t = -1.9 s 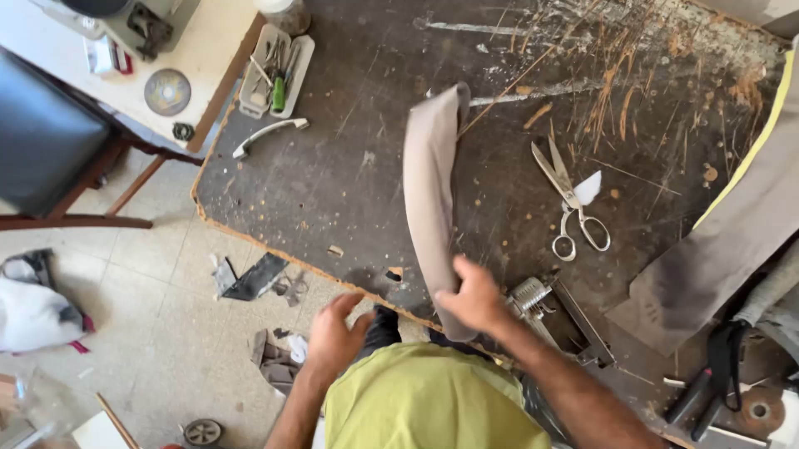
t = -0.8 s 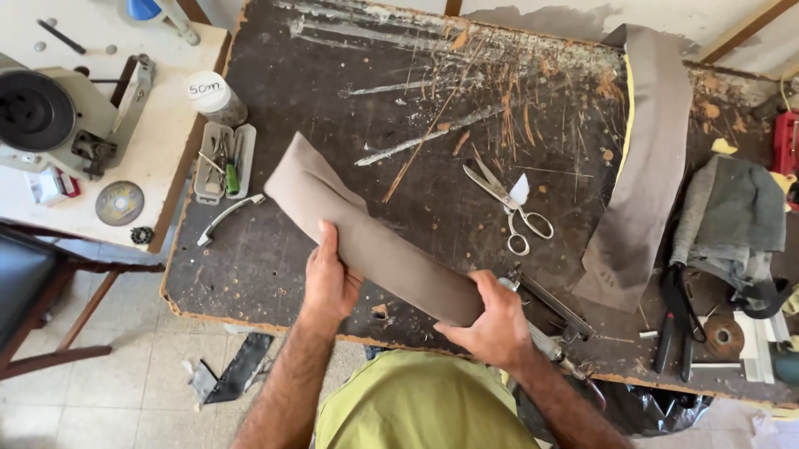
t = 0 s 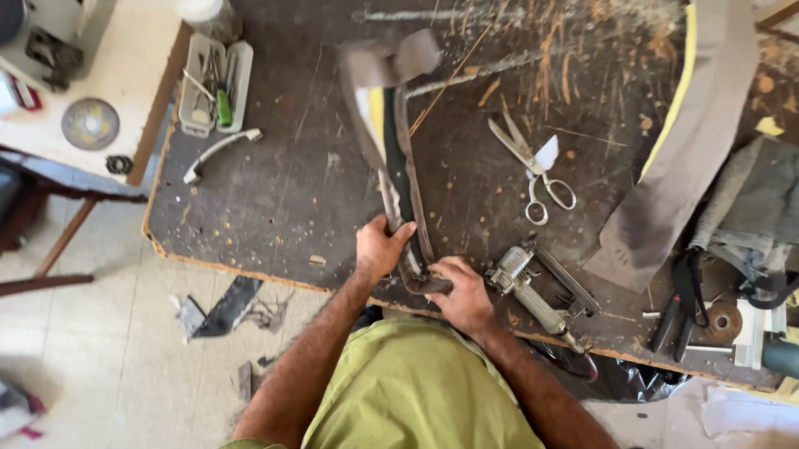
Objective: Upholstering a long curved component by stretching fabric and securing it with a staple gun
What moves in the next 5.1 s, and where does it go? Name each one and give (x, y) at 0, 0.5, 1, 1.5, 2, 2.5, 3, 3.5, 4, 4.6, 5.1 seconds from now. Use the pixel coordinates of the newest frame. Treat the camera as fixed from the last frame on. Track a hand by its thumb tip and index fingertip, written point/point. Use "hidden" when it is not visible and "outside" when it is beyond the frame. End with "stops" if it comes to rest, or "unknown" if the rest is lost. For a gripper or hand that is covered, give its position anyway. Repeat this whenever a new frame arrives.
metal pneumatic staple gun: (534, 287) (534, 287) (534, 287) (534, 287) (534, 287) (519, 277) (451, 296) (456, 285) (517, 282) (522, 277) (522, 277)
left hand: (412, 225)/(394, 235) (420, 306)/(422, 243) (427, 299)/(421, 239) (427, 290)/(418, 239) (422, 276)/(419, 239) (410, 268)/(418, 242) (408, 268)/(418, 245) (406, 256)/(415, 234) (410, 262)/(414, 236) (425, 299)/(409, 253) (425, 292)/(410, 253)
right hand: (426, 295)/(428, 268) (421, 293)/(433, 285) (426, 301)/(433, 285) (417, 283)/(422, 287) (422, 258)/(418, 259) (526, 314)/(527, 269) (458, 315)/(458, 308) (460, 304)/(473, 300) (530, 304)/(536, 269) (422, 292)/(420, 281) (410, 286)/(415, 283)

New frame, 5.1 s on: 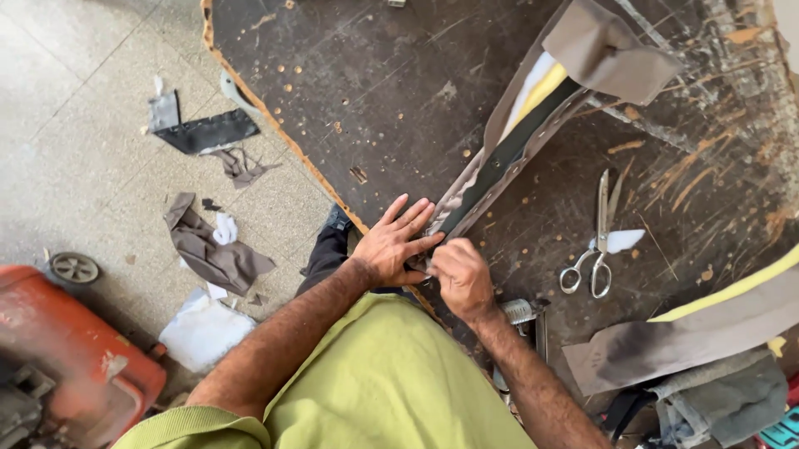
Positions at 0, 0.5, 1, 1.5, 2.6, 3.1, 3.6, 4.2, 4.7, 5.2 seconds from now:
long curved armrest wrapped in taupe fabric: (508, 156) (516, 159) (525, 171) (528, 174) (526, 179) (527, 175) (525, 172) (535, 185) stops
metal pneumatic staple gun: (524, 327) (524, 327) (506, 322) (455, 285) (511, 317) (530, 318) (530, 318) (530, 318) (530, 318) (490, 306)
left hand: (429, 278)/(445, 236) (437, 255)/(444, 238) (431, 245)/(445, 230) (420, 245)/(441, 226) (421, 277)/(431, 227) (430, 280)/(435, 226) (432, 276)/(436, 226) (432, 264)/(436, 226) stops
right hand: (425, 265)/(431, 267) (439, 246)/(435, 251) (489, 358)/(524, 318) (452, 309)/(452, 313) (491, 335)/(536, 304) (422, 273)/(434, 257) (422, 264)/(433, 263) (432, 247)/(432, 248) (495, 314)/(514, 305) (473, 325)/(479, 316)

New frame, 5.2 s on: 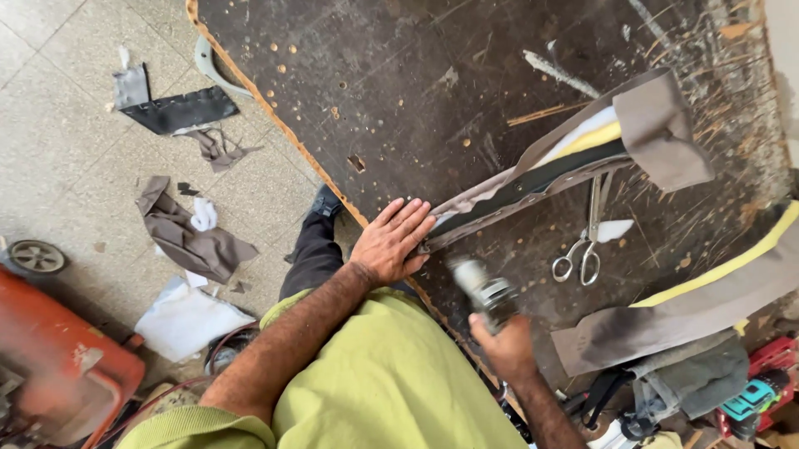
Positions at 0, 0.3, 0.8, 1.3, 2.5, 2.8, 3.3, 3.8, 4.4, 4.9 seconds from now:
long curved armrest wrapped in taupe fabric: (537, 181) (539, 177) (541, 176) (536, 182) (577, 208) (569, 306) (551, 222) (585, 207) (542, 226) (495, 167)
metal pneumatic staple gun: (489, 297) (465, 282) (465, 276) (459, 269) (549, 338) stops
left hand: (429, 256)/(435, 217) (425, 257)/(433, 218) (425, 255)/(434, 218) (423, 256)/(432, 214) (482, 286)/(506, 267) (606, 329)/(596, 299) (593, 218)/(554, 232) (501, 265)/(477, 259) (421, 293)/(396, 271) (466, 310)/(496, 295)
right hand: (472, 316)/(477, 306) (457, 309)/(466, 321) (457, 307)/(449, 297) (435, 297)/(453, 290) (523, 323)/(566, 299) (534, 327)/(580, 272) (527, 240)/(524, 216) (598, 218)/(574, 205) (617, 211)/(565, 183) (462, 235)/(470, 225)

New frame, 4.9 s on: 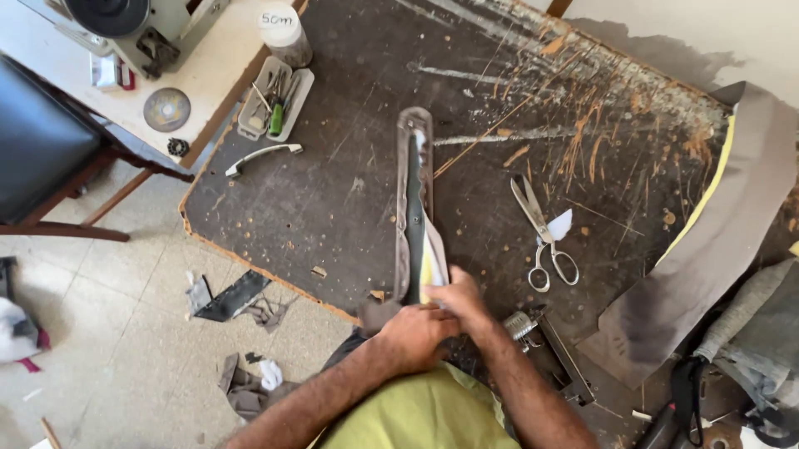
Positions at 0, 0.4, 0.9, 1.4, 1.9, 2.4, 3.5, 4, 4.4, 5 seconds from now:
long curved armrest wrapped in taupe fabric: (416, 227) (419, 227) (422, 222) (423, 221) (420, 227) (353, 296) (351, 287) (352, 288) (349, 288) (348, 297)
metal pneumatic staple gun: (543, 347) (543, 347) (543, 347) (543, 347) (543, 347) (543, 347) (543, 347) (543, 347) (543, 347) (520, 342)
left hand: (443, 352)/(464, 328) (427, 283)/(408, 278) (422, 327)/(395, 304) (423, 358)/(428, 354) (436, 298)/(461, 289) (416, 304)/(427, 277) (454, 325)/(457, 287) (452, 320)/(458, 292) (446, 312)/(452, 295) (460, 319)/(453, 296)
right hand: (426, 290)/(434, 280) (442, 295)/(446, 295) (450, 334)/(460, 313) (418, 354)/(407, 307) (437, 353)/(444, 350) (480, 328)/(484, 327) (456, 337)/(466, 344) (460, 339)/(459, 362) (453, 295)/(457, 312) (519, 371)/(539, 331)

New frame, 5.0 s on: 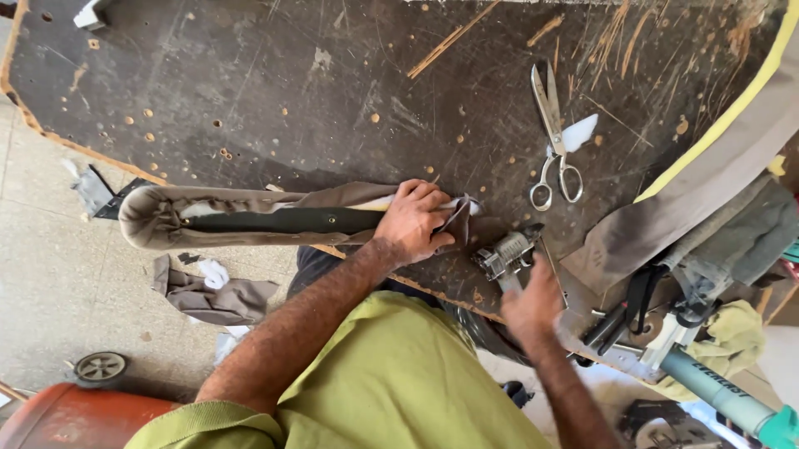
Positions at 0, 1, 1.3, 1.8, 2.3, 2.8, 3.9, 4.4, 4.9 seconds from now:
long curved armrest wrapped in taupe fabric: (318, 217) (318, 223) (322, 226) (325, 216) (328, 225) (333, 214) (329, 193) (333, 191) (425, 275)
metal pneumatic staple gun: (514, 264) (476, 274) (470, 267) (538, 257) (562, 266) stops
left hand: (455, 242)/(448, 216) (423, 225)/(451, 212) (419, 220)/(447, 200) (423, 226)/(439, 208) (431, 247)/(433, 231) (433, 225)/(428, 225) (434, 169)/(437, 170) (393, 207)/(373, 193) (424, 269)/(394, 272)
right hand: (509, 291)/(536, 254) (472, 295)/(481, 287) (457, 295)/(481, 284) (510, 276)/(543, 248) (462, 229)/(466, 230) (469, 222)/(467, 231) (449, 222)/(462, 195) (451, 192)/(463, 168) (424, 312)/(421, 273)

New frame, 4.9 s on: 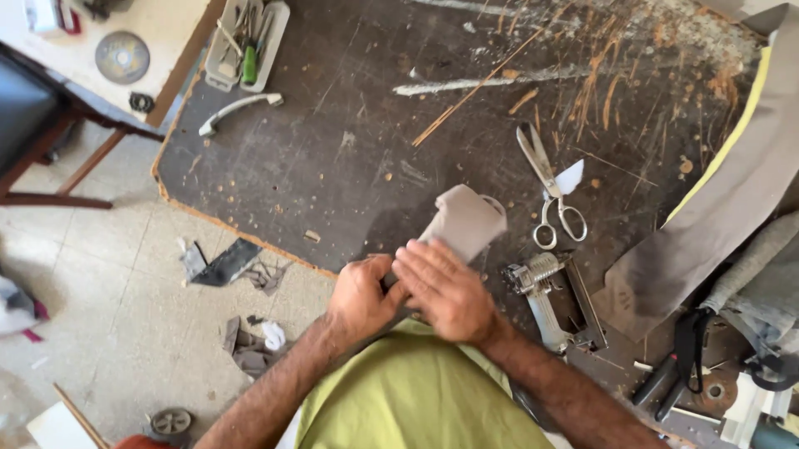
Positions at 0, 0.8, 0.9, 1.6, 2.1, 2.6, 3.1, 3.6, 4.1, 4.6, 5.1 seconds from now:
long curved armrest wrapped in taupe fabric: (406, 281) (386, 326) (385, 326) (373, 274) (378, 208) (363, 236) (364, 257) (363, 265) (356, 254) (350, 258) (356, 268)
metal pneumatic staple gun: (549, 297) (549, 297) (549, 297) (549, 297) (549, 297) (549, 297) (549, 297) (549, 297) (549, 297) (539, 290) (484, 301)
left hand: (412, 282)/(387, 285) (401, 278)/(381, 306) (400, 278)/(378, 306) (426, 305)/(395, 274) (411, 247)/(401, 243) (449, 292)/(456, 265) (467, 284)/(451, 274) (464, 271)/(458, 267) (468, 247)/(457, 248) (478, 240)/(467, 241) (479, 245)/(475, 245)
right hand: (396, 303)/(391, 268) (453, 228)/(470, 253) (462, 229)/(475, 256) (506, 234)/(488, 259) (458, 282)/(466, 274) (456, 291)/(462, 273) (481, 290)/(475, 260) (476, 274)/(474, 255) (475, 261)/(478, 233) (516, 322)/(553, 282) (468, 329)/(486, 304)

